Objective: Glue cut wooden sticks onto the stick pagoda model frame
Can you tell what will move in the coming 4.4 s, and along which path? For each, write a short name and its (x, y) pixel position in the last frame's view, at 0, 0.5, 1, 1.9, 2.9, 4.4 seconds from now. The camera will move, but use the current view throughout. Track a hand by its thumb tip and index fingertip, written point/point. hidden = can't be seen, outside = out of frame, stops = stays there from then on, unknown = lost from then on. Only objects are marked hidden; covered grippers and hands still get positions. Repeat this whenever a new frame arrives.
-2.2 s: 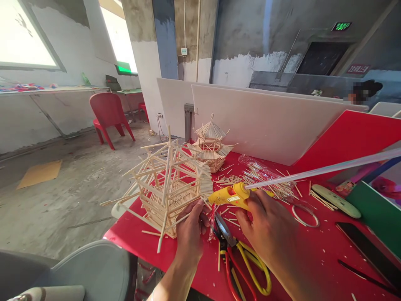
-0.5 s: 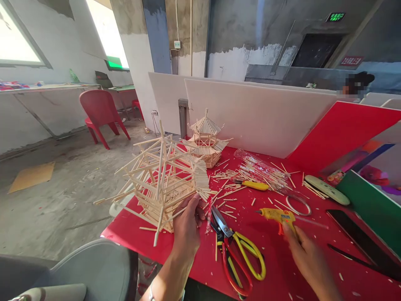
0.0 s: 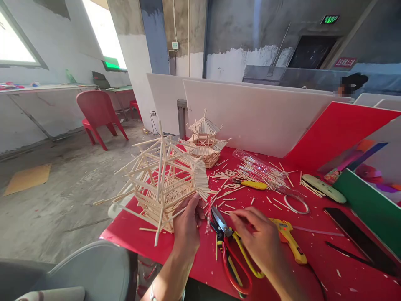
left hand: (200, 195)/(201, 203) (199, 195)/(200, 204) (199, 196)/(201, 203) (199, 195)/(200, 202) (198, 195)/(200, 199) (196, 222)/(199, 223)
right hand: (236, 215)/(235, 215) (209, 204)/(207, 203) (209, 203)/(207, 204) (209, 204)/(207, 203) (233, 202)/(233, 205) (205, 216)/(203, 216)

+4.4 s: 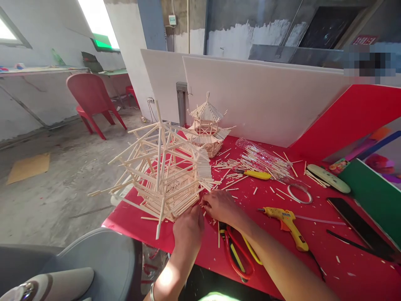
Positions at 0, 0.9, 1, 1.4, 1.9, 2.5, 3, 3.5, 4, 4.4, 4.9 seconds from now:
left hand: (198, 212)/(200, 212) (196, 210)/(199, 206) (197, 211)/(199, 208) (197, 215)/(200, 211) (195, 214)/(199, 209) (194, 221)/(201, 219) (207, 221)/(214, 226) (216, 221)/(221, 228) (215, 218)/(219, 229) (221, 223)/(217, 231) (221, 218)/(223, 233)
right hand: (207, 205)/(205, 206) (210, 206)/(208, 209) (208, 206)/(209, 208) (204, 206)/(205, 209) (205, 206)/(203, 208) (239, 198)/(236, 191) (221, 222)/(216, 220) (227, 219)/(220, 221) (232, 228)/(229, 232) (222, 221)/(216, 221) (225, 219)/(223, 224)

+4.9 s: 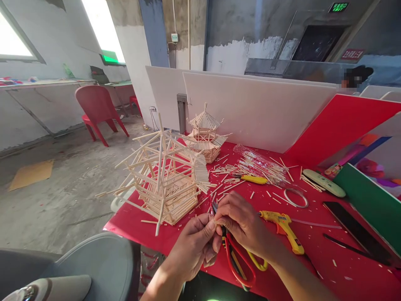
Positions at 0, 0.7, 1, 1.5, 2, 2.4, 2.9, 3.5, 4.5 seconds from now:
short cut wooden stick: (214, 218) (214, 216) (212, 215) (210, 213) (212, 213) (211, 214) (211, 211) (200, 188) (200, 188)
left hand: (215, 217)/(218, 231) (215, 218)/(217, 228) (214, 219)/(216, 228) (212, 218)/(214, 226) (210, 217)/(213, 223) (211, 218)/(214, 227) (211, 215)/(215, 219) (198, 193)/(200, 193) (198, 192)/(199, 189)
right hand: (219, 218)/(218, 223) (231, 211)/(235, 226) (216, 214)/(214, 217) (213, 210)/(213, 219) (217, 211)/(214, 211) (215, 216)/(213, 221) (214, 208)/(216, 215) (202, 178)/(203, 183) (198, 180)/(198, 182)

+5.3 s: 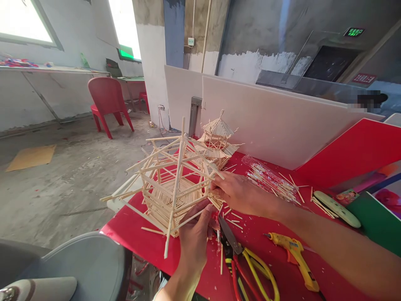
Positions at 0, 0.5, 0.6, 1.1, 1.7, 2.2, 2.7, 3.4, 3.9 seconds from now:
short cut wooden stick: (214, 201) (247, 230) (242, 247) (243, 249) (232, 238) (235, 243) (234, 235) stops
left hand: (213, 205)/(212, 204) (226, 234)/(227, 240) (241, 247)/(242, 253) (247, 254)/(247, 265) (232, 242)/(234, 253) (238, 245)/(235, 248) (236, 240)/(232, 241) (236, 242)/(237, 244) (236, 241)/(233, 237)
right hand: (215, 189)/(214, 193) (248, 221)/(251, 233) (248, 238)/(251, 251) (248, 248)/(243, 252) (239, 241)/(234, 243) (241, 239)/(237, 247) (244, 249)/(238, 235) (246, 242)/(242, 245) (241, 232)/(236, 243)

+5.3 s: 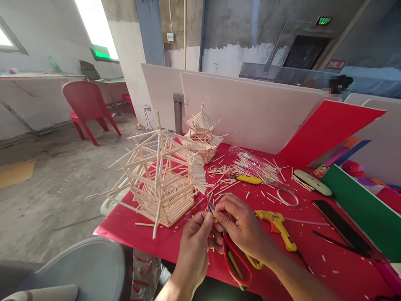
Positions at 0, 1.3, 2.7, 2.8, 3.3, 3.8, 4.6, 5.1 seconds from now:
short cut wooden stick: (212, 214) (199, 188) stops
left hand: (215, 216)/(215, 225) (197, 194)/(197, 194) (196, 192)/(196, 191) stops
right hand: (216, 211)/(218, 221) (200, 179)/(201, 184) (196, 182)/(194, 184) (195, 182)/(194, 184) (196, 185)/(198, 186) (198, 183)/(196, 185) (202, 191)/(192, 189) (205, 189)/(193, 186)

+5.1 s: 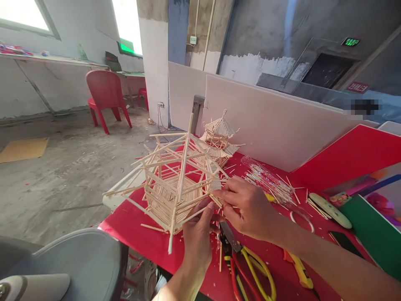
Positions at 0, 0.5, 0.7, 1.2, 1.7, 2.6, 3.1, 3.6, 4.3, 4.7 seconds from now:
yellow hot glue gun: (294, 261) (294, 261) (294, 261) (294, 261) (294, 261) (294, 261) (294, 261) (289, 228) (284, 193) (269, 187)
right hand: (225, 201)/(212, 196) (220, 206)/(211, 199) (219, 202)/(214, 202) (219, 201)/(213, 201) (219, 203)/(217, 205) (226, 200)/(215, 195) (264, 195)/(251, 188) unknown

